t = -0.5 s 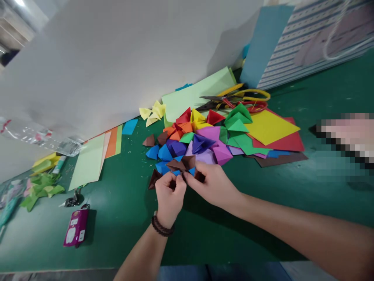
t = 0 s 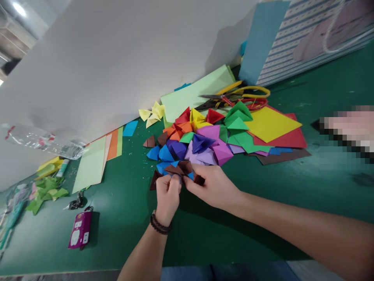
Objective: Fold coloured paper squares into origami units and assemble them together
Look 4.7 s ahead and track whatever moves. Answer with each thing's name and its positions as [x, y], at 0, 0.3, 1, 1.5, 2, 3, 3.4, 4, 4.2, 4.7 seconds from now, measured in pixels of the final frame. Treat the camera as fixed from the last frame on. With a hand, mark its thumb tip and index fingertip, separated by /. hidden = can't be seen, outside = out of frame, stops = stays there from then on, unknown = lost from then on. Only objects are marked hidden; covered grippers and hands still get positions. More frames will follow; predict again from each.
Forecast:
brown and blue origami assembly: [181, 171] [178, 171] [178, 173] [186, 183] [186, 184] [132, 183] stops
lavender origami unit: [202, 157] [202, 157] [202, 157] [202, 157] [202, 157] [202, 157] [202, 157] [197, 162] [194, 161] [194, 163]
left hand: [176, 174]/[174, 194] [174, 176]/[171, 191] [174, 177]/[168, 191] [181, 181]/[173, 196] [180, 180]/[175, 194] [122, 182]/[119, 196] [193, 182]/[182, 170] [187, 177]/[187, 174] [184, 176]/[185, 176] [182, 172]/[182, 174]
right hand: [184, 178]/[196, 184] [184, 176]/[196, 185] [186, 169]/[199, 182] [186, 172]/[184, 174] [187, 173]/[191, 180] [200, 176]/[187, 164] [210, 166]/[196, 157] [211, 149]/[204, 144] [207, 150]/[198, 148] [207, 150]/[197, 153]

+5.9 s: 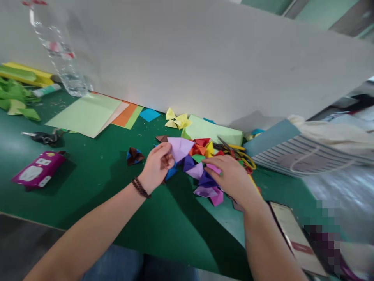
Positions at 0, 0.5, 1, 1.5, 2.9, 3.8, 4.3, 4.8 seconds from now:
lavender origami unit: [180, 148] [197, 165] [196, 170] [194, 173] [196, 166] [200, 164] [205, 163] [205, 168]
green origami unit: hidden hidden hidden hidden [200, 175] [200, 174] [203, 172] [197, 165]
left hand: [174, 146]/[170, 151] [190, 162]/[184, 167] [192, 165]/[185, 170] [191, 165]/[186, 170] [198, 170]/[198, 170] [201, 175]/[201, 172] [201, 173]/[198, 166] [200, 167]/[200, 173]
right hand: [205, 170]/[200, 166] [218, 198]/[218, 190] [225, 203]/[223, 195] [244, 187]/[242, 181] [200, 181]/[199, 173] unknown

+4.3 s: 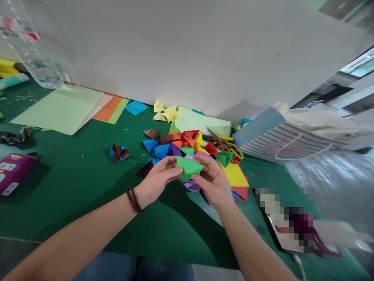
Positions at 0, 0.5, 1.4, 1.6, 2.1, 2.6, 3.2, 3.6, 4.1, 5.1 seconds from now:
lavender origami unit: [190, 158] [191, 162] [188, 169] [191, 170] [187, 173] [179, 172] stops
green origami unit: [189, 167] [182, 160] [181, 162] [178, 164] [178, 166] [163, 151] [173, 160] stops
red origami unit: hidden hidden hidden hidden hidden hidden hidden [188, 137] [188, 137] [194, 157]
orange origami unit: hidden hidden hidden hidden hidden [187, 141] [188, 140] [204, 138] [191, 143] [191, 143]
left hand: [186, 168]/[184, 161] [184, 162]/[186, 168] [181, 165]/[179, 161] [179, 163]/[178, 162] [180, 169]/[180, 171] [165, 150]/[163, 152] [174, 160]/[171, 163] [175, 161]/[170, 165] [173, 158]/[171, 163] [172, 156]/[170, 160]
right hand: [191, 174]/[194, 158] [196, 172]/[189, 168] [192, 171]/[188, 169] [195, 170]/[194, 170] [188, 174]/[187, 174] [181, 175]/[182, 172] [187, 152]/[186, 148] [211, 147]/[209, 138] [202, 144]/[199, 146] [194, 159]/[197, 150]

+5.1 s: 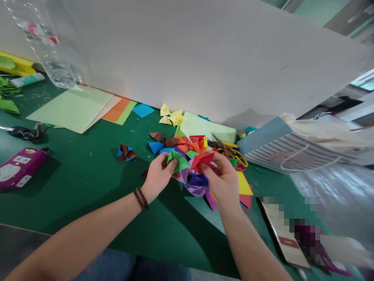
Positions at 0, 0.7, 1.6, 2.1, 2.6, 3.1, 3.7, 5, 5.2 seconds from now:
green origami unit: [178, 161] [187, 158] [183, 163] [182, 165] [181, 167] [178, 168] [186, 164] [175, 170] [177, 169]
red origami unit: [202, 160] [192, 166] [183, 173] [184, 175] [185, 174] [184, 172] [182, 173] [186, 170] [188, 169]
left hand: [179, 158]/[176, 162] [189, 175]/[186, 164] [182, 171]/[182, 178] [180, 175]/[177, 180] [180, 172]/[183, 169] [180, 169]/[183, 167] [179, 173]/[181, 167] [186, 170]/[185, 162] [183, 166]/[183, 163]
right hand: [201, 163]/[204, 154] [191, 163]/[194, 158] [185, 168]/[188, 170] [183, 171]/[186, 172] [186, 169]/[188, 170] [186, 169]/[185, 164] [183, 171]/[185, 170] [190, 166]/[193, 169] [192, 165]/[197, 168]

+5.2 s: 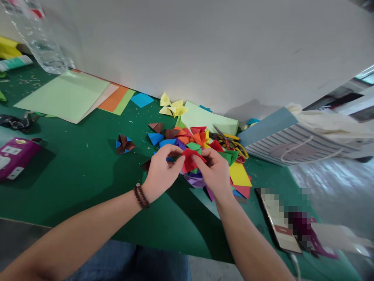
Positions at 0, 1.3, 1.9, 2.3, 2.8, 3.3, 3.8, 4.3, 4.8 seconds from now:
green origami unit: [177, 160] [188, 153] [191, 158] [178, 154] [179, 157] [179, 160] [186, 167] [187, 162] [187, 159]
red origami unit: [189, 161] [184, 160] [180, 157] [180, 163] [184, 164] [182, 166] [186, 174] [182, 168] [180, 166]
left hand: [184, 157]/[184, 154] [177, 156]/[179, 152] [174, 152]/[172, 151] [175, 161]/[177, 151] [181, 159]/[181, 155] [178, 165]/[183, 158] [180, 169]/[184, 168] [176, 168]/[182, 163] [177, 165]/[177, 165]
right hand: [192, 157]/[198, 159] [193, 153]/[192, 154] [191, 156]/[191, 156] [184, 161]/[184, 156] [186, 160]/[188, 159] [191, 161]/[183, 158] [191, 169]/[187, 168] [184, 166]/[180, 164] [185, 164]/[186, 162]

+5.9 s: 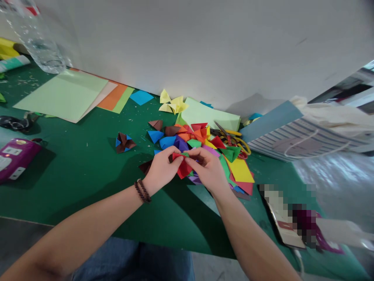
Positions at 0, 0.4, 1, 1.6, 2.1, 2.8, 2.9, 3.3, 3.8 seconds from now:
left hand: [182, 157]/[183, 160] [182, 157]/[186, 159] [184, 162]/[190, 164] [180, 163]/[186, 164] [181, 157]/[183, 162] [183, 155]/[183, 157] [182, 155]/[183, 156] [182, 153]/[183, 156] [185, 154]/[186, 158]
right hand: [186, 159]/[184, 156] [188, 158]/[185, 157] [191, 157]/[190, 161] [187, 163]/[194, 171] [186, 159]/[186, 164] [191, 156]/[189, 161] [190, 155]/[188, 158] [190, 155]/[186, 159] [189, 156]/[185, 160]

